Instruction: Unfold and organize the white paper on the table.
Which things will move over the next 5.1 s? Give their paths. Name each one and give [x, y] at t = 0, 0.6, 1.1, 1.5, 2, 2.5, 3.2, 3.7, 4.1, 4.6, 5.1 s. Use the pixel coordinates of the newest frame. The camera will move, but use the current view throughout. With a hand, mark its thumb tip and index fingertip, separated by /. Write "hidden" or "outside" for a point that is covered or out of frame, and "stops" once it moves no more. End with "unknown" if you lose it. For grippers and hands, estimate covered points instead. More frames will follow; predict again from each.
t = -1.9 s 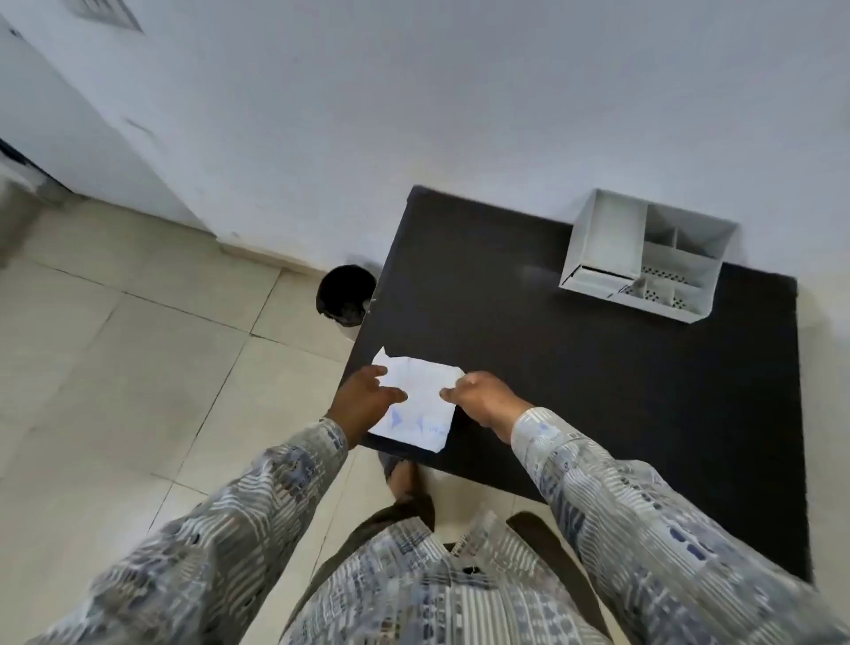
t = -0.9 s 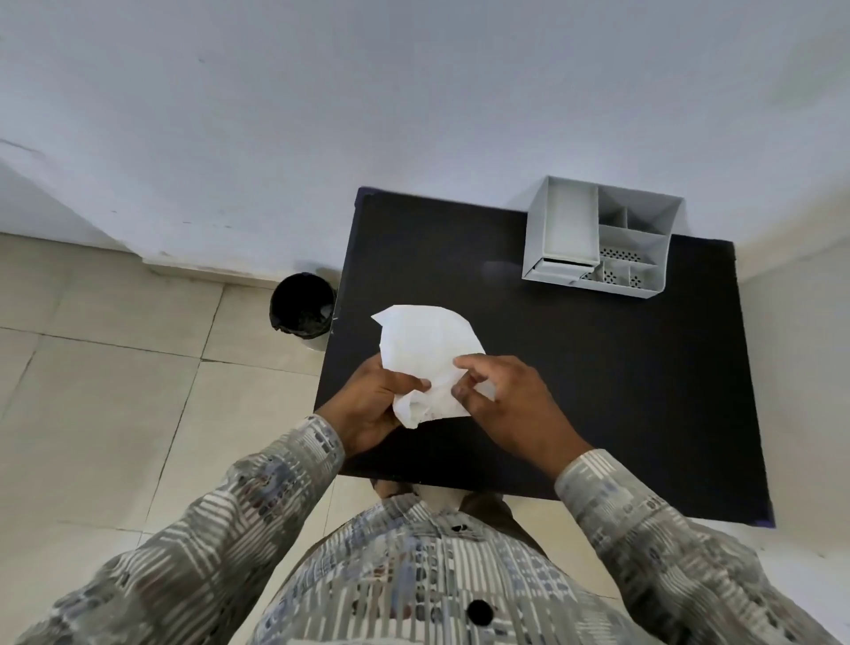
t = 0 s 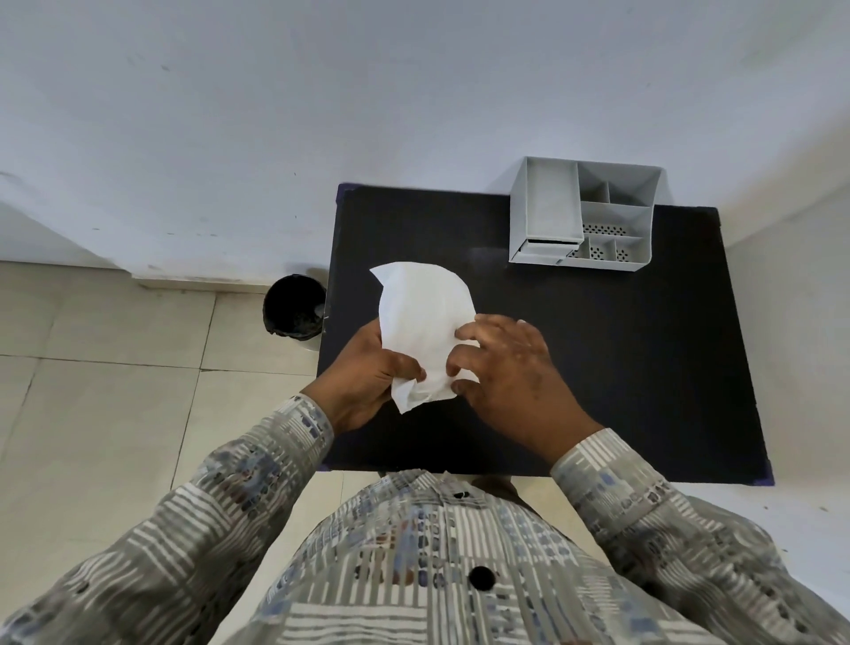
white paper bag with blue print: [425, 332] [424, 340] [409, 336] [403, 342] [440, 349] [425, 373] [406, 387] [398, 398] [396, 390] [401, 390] [415, 384]
left hand: [423, 378]/[429, 324] [420, 378]/[426, 324] [401, 361]/[410, 316] [409, 353]/[412, 323] [375, 346]/[384, 342] [413, 361]/[411, 361] [360, 379]/[356, 374] [362, 385]/[364, 388] [380, 396]/[367, 394] [374, 389]/[354, 385] [404, 390]/[401, 377]
right hand: [456, 383]/[454, 376] [458, 392]/[460, 393] [442, 394]/[444, 363] [424, 406]/[423, 342] [482, 347]/[463, 337] [450, 385]/[435, 373] [456, 382]/[445, 380] [436, 399]/[442, 393] [426, 385]/[436, 404] [429, 397]/[439, 411] [451, 385]/[464, 396]

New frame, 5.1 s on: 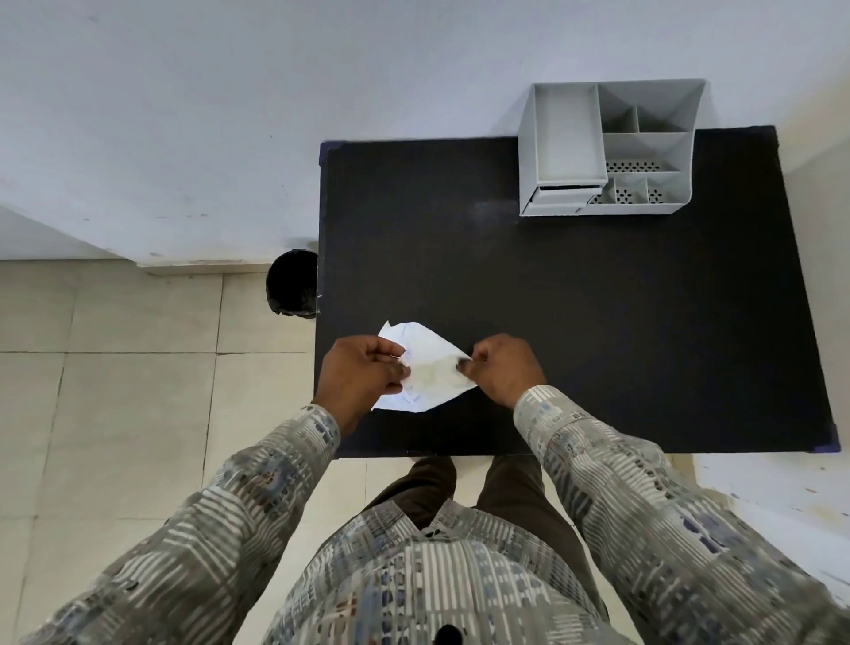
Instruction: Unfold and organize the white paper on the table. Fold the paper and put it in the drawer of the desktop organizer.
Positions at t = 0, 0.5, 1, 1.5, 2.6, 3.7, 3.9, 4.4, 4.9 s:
white paper bag with blue print: [417, 366] [421, 371] [423, 368] [426, 375] [394, 366] [397, 362] [421, 365] [470, 371] [470, 371]
folded white tissue paper: hidden hidden hidden hidden [463, 365] [497, 353] [523, 351] [607, 323] [652, 291]
left hand: [404, 374]/[399, 360] [413, 361]/[416, 366] [431, 361]/[431, 370] [410, 404]/[381, 344] [418, 408]/[398, 331] [428, 405]/[412, 322] [449, 367]/[422, 310] [601, 360]/[589, 347] [688, 324]/[655, 341]
right hand: [457, 363]/[473, 375] [440, 369]/[458, 368] [436, 375]/[450, 372] [475, 374]/[480, 379] [491, 357]/[505, 347] [521, 353]/[519, 351] [555, 344]/[548, 342] [638, 297]/[627, 295] [668, 302]/[645, 290]

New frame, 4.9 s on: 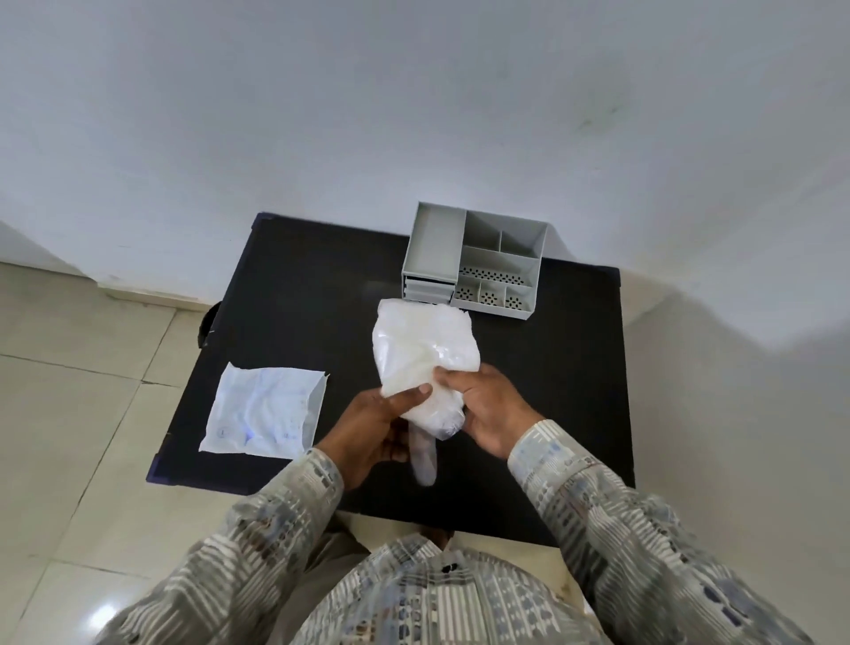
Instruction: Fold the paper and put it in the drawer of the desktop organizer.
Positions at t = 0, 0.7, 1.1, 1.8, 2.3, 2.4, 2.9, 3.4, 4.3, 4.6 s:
folded white tissue paper: [425, 362] [426, 356] [426, 378] [452, 387] [427, 353] [427, 350] [466, 350] [463, 347] [421, 315] [423, 304]
small grey organizer drawer: [428, 290] [428, 290] [428, 290] [428, 290] [428, 290] [428, 290] [430, 283] [423, 292] [411, 240] [411, 240]
left hand: [428, 388]/[428, 405] [421, 387]/[422, 377] [427, 411]/[421, 391] [450, 421]/[438, 390] [428, 367]/[431, 369] [422, 343]/[430, 375] [412, 285]/[417, 284] [406, 330]/[406, 332] [405, 331]/[392, 306] [408, 317]/[408, 311]
right hand: [436, 372]/[433, 363] [427, 378]/[420, 364] [425, 402]/[430, 375] [470, 342]/[468, 333] [432, 376]/[433, 363] [438, 371]/[438, 357] [470, 370]/[479, 356] [466, 365]/[475, 353] [440, 330]/[446, 335] [445, 312]/[445, 316]

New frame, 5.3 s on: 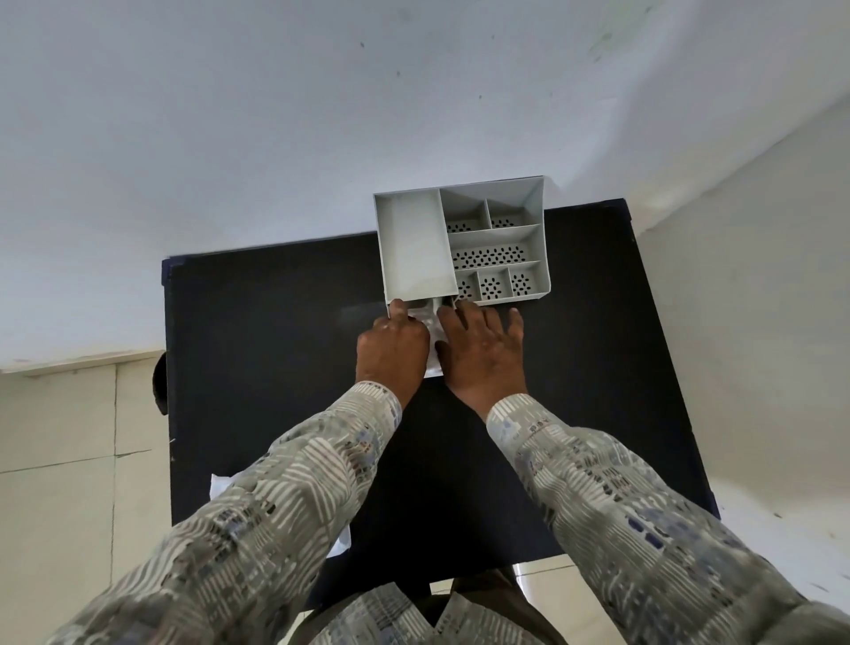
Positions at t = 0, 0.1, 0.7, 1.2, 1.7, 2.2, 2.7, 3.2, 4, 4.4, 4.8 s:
folded white tissue paper: [430, 332] [432, 332] [420, 325] [417, 326] [426, 332] [426, 329] [427, 325] [429, 319] [430, 313] stops
small grey organizer drawer: [429, 338] [429, 338] [429, 338] [429, 338] [429, 338] [429, 338] [432, 340] [434, 335] [432, 324] stops
left hand: [399, 346]/[401, 343] [397, 350]/[402, 347] [410, 388]/[417, 360] [413, 386]/[423, 364] [414, 369]/[402, 331] [418, 385]/[416, 338] [410, 376]/[425, 326] [412, 365]/[425, 327] [416, 343]/[417, 319] [409, 356]/[416, 308] [412, 362]/[421, 309]
right hand: [443, 350]/[447, 317] [445, 352]/[449, 322] [437, 338]/[439, 312] [441, 349]/[434, 300] [421, 367]/[437, 323] [448, 369]/[446, 328] [450, 368]/[452, 322] [443, 363]/[439, 325] [449, 336]/[444, 306] stops

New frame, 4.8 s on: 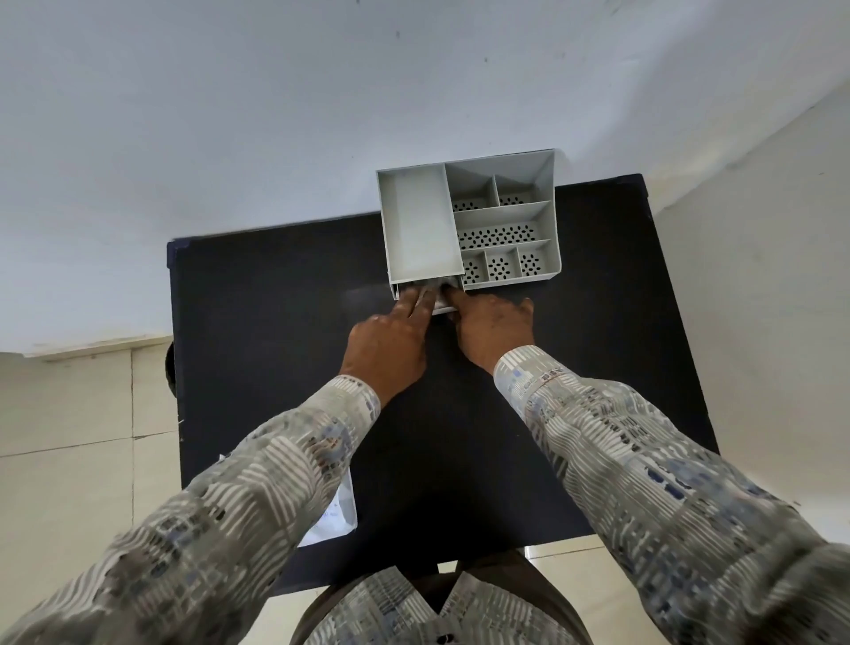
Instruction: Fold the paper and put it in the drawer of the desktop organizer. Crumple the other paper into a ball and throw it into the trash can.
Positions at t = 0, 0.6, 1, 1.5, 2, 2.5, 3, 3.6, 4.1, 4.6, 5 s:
white paper bag with blue print: [332, 513] [332, 513] [332, 513] [332, 513] [332, 513] [332, 513] [278, 520] outside outside outside outside
left hand: [417, 343]/[426, 289] [409, 334]/[428, 281] [394, 349]/[407, 310] [404, 326]/[418, 289] [409, 323]/[411, 306] [359, 353]/[357, 336] [312, 505]/[262, 491] [174, 633]/[178, 603] outside outside outside
right hand: [458, 312]/[447, 283] [457, 309]/[446, 286] [458, 308]/[446, 286] [448, 311]/[446, 284] [451, 318]/[452, 307] [406, 363]/[409, 334] [304, 497]/[312, 493] [237, 610]/[218, 597] outside outside outside

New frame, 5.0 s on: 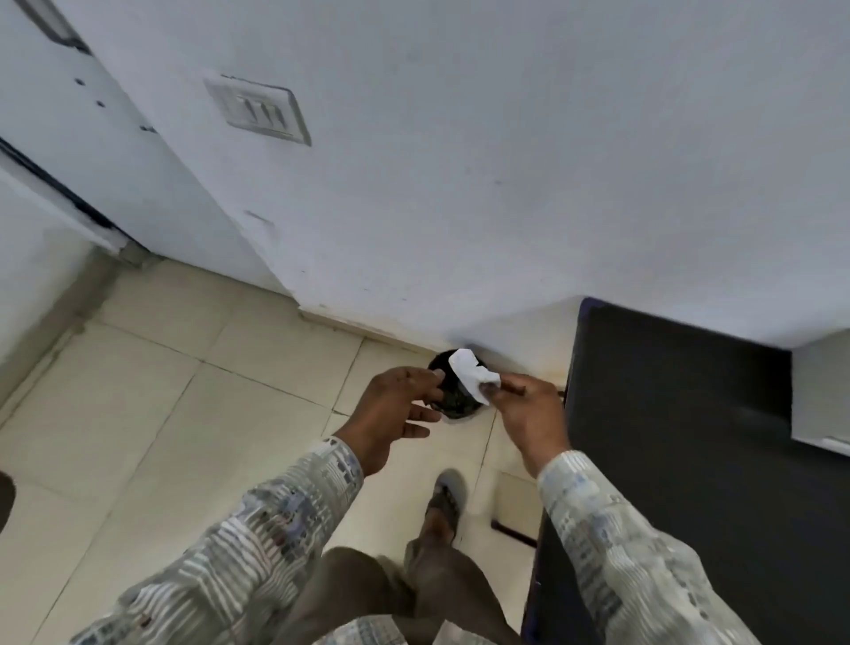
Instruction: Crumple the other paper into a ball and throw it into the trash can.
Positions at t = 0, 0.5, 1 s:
white paper bag with blue print: [471, 374] [456, 361] hidden
left hand: [436, 375]/[437, 383] [430, 362]/[424, 360] [418, 374]/[416, 355]
right hand: [481, 387]/[480, 378] [459, 381]/[459, 389] [452, 383]/[460, 391]

